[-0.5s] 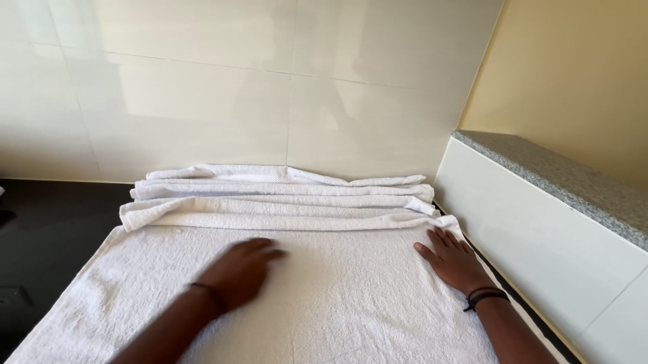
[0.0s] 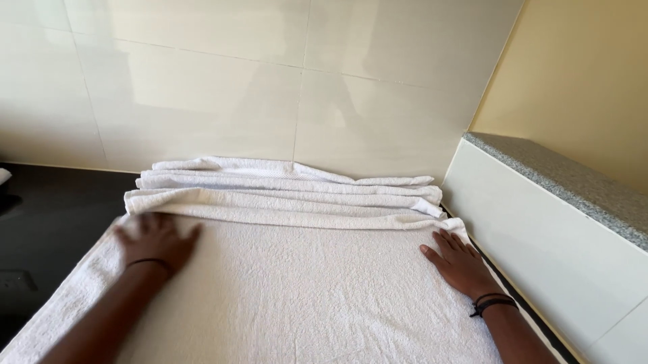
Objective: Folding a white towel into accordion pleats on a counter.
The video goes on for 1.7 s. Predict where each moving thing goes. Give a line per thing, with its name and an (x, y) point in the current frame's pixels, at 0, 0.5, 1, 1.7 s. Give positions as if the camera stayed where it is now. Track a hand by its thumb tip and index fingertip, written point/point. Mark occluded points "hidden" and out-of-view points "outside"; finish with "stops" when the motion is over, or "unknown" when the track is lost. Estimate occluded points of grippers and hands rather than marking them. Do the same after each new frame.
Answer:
white towel: (292, 261) (297, 263) (295, 279) (292, 277)
left hand: (194, 229)/(164, 206) (180, 237)/(143, 220) (163, 276)/(123, 258) (125, 358)/(121, 317)
right hand: (425, 251)/(437, 234) (432, 262)/(439, 244) (464, 318)/(458, 288) (479, 338)/(486, 308)

